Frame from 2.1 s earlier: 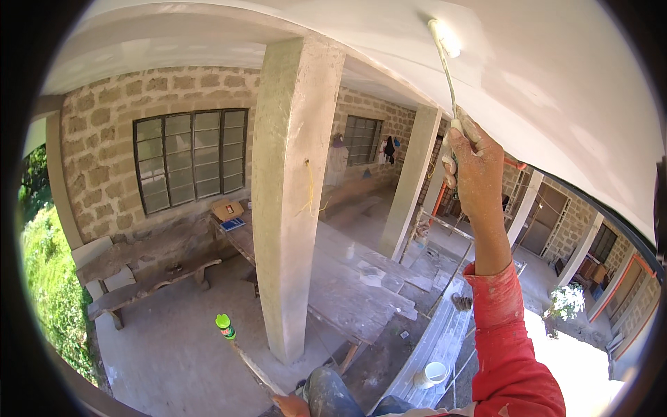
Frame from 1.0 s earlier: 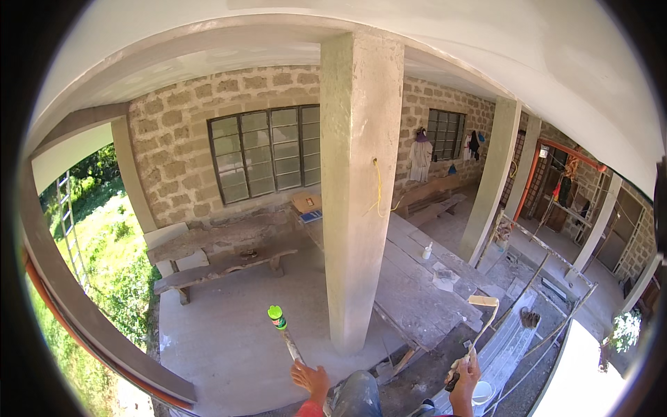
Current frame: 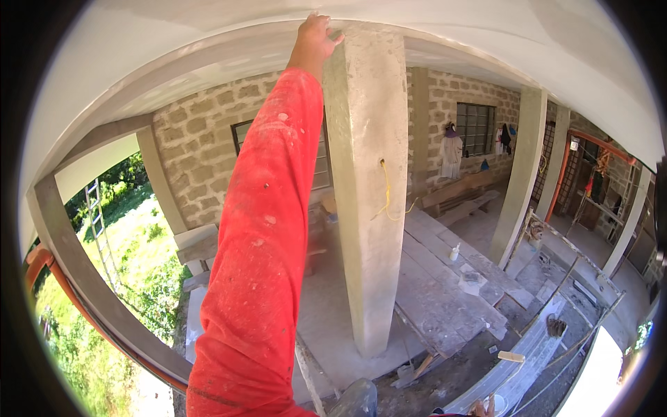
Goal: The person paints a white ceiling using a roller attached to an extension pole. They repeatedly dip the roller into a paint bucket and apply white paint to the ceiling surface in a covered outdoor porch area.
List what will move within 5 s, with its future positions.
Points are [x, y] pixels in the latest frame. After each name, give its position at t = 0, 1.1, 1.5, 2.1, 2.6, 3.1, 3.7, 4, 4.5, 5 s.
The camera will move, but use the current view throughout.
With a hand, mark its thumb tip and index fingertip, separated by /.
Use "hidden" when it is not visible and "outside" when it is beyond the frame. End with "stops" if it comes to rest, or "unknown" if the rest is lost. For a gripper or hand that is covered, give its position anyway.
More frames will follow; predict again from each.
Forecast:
small paint roller: [509, 377] [510, 383] [509, 384] [507, 384] [508, 383] [508, 383] [509, 389] [512, 388] [520, 388] [521, 389]
left hand: [327, 19]/[316, 12] [332, 24]/[321, 19] [336, 18]/[321, 11] [330, 18]/[326, 16] [321, 24]/[315, 21] [320, 16]/[313, 13] [317, 30]/[315, 26] [315, 26]/[311, 27] [319, 20]/[314, 18] [375, 26]/[344, 22]
right hand: [480, 400]/[495, 391] [482, 406]/[497, 397] [482, 406]/[497, 397] [482, 406]/[495, 396] [482, 404]/[495, 396] [483, 403]/[496, 396] [482, 406]/[497, 399] [485, 409]/[498, 401] [493, 408]/[502, 400] [495, 409]/[505, 399]

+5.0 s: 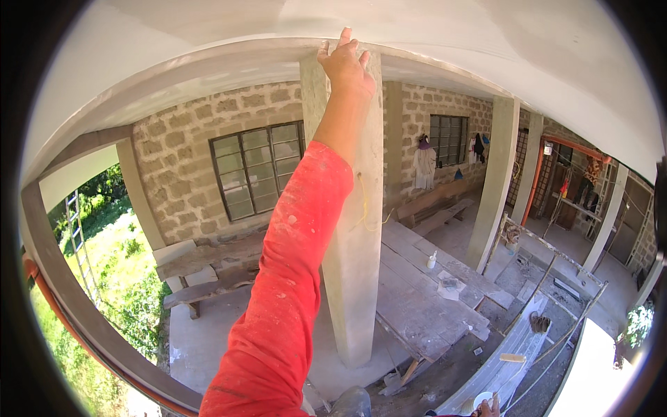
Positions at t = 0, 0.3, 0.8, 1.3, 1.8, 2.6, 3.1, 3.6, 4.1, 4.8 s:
small paint roller: [511, 379] [519, 387] [521, 396] [522, 398] [523, 401] [522, 404] [522, 399] [536, 224] [503, 73] [412, 46]
left hand: [354, 48]/[325, 43] [349, 36]/[323, 36] [351, 39]/[329, 34] [394, 34]/[356, 26] [385, 40]/[347, 38] [360, 48]/[339, 46] [366, 68]/[341, 61] [360, 367]/[356, 366] [318, 391]/[317, 391] [318, 393]/[320, 389]
right hand: [488, 401]/[496, 391] [487, 413]/[498, 402] outside/[502, 409] outside/[507, 410] outside/[509, 411] outside/[508, 414] outside/[504, 412] [522, 295]/[533, 262] [535, 153]/[532, 109] [445, 83]/[440, 61]

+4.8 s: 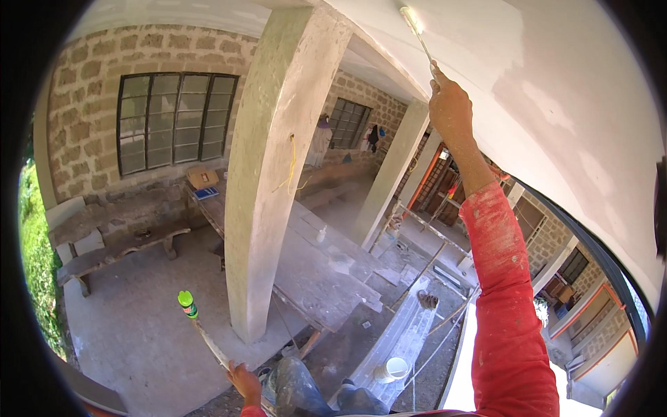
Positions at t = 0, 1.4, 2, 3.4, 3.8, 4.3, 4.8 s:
small paint roller: [426, 50] [377, 30] [334, 15] [416, 156] [447, 288] [449, 361] [421, 379]
left hand: [247, 372]/[247, 367] [248, 374]/[248, 371] [252, 374]/[251, 372] [249, 371]/[248, 367] [250, 373]/[245, 371] [247, 390]/[234, 390] [242, 392]/[229, 392]
right hand: [440, 87]/[439, 69] [391, 61]/[390, 46] [343, 37]/[344, 33] [405, 190]/[408, 173] [435, 311]/[432, 302] [439, 374]/[437, 374] [414, 393]/[415, 393]

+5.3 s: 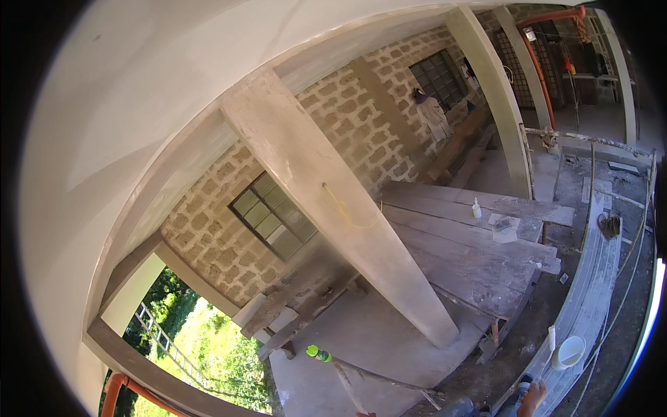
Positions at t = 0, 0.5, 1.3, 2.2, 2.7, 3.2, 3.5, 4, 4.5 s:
small paint roller: [546, 363] [565, 369] [581, 351] [574, 352] [574, 354] [575, 351] [572, 352] [574, 353] [576, 356]
left hand: [376, 412]/[364, 413] outside outside outside outside outside outside outside outside
right hand: [530, 384]/[534, 377] [553, 389]/[554, 388] [584, 357]/[585, 360] [578, 352]/[579, 354] [578, 355]/[579, 355] [578, 354]/[579, 354] [577, 354]/[578, 355] [578, 356]/[579, 357] [580, 359]/[581, 360]

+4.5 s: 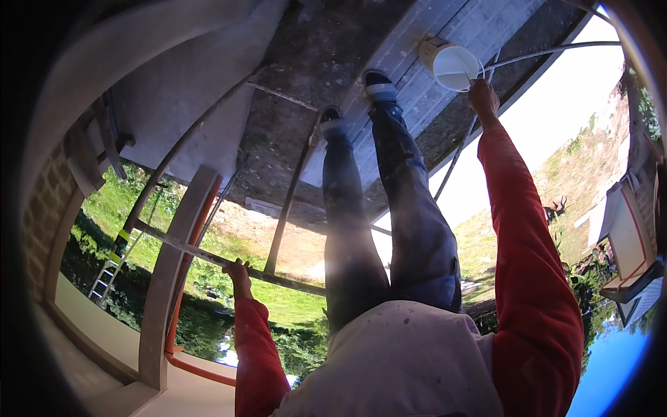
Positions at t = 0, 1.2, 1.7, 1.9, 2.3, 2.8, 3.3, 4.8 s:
small paint roller: [466, 75] [57, 327] hidden hidden hidden hidden hidden hidden
left hand: [235, 260]/[225, 263] [250, 234]/[255, 232] [247, 233]/[252, 233] [249, 227]/[254, 226] [249, 200]/[255, 198] [250, 212]/[255, 210] [249, 205]/[255, 199] [246, 231]/[254, 226]
right hand: [474, 88]/[475, 87] [104, 341]/[77, 313] unknown

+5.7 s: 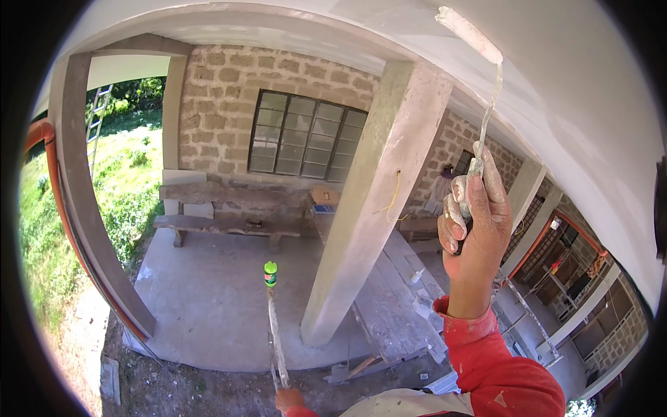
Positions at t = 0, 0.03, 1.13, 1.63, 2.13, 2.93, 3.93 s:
small paint roller: [488, 115] [487, 114] [377, 46] [407, 60] [473, 92] [410, 59] [382, 52]
right hand: [477, 174]/[477, 145] [477, 177]/[478, 147] [373, 55]/[373, 54] [407, 81]/[402, 79] [480, 148]/[471, 120] [406, 85]/[403, 76] [379, 64]/[377, 64]

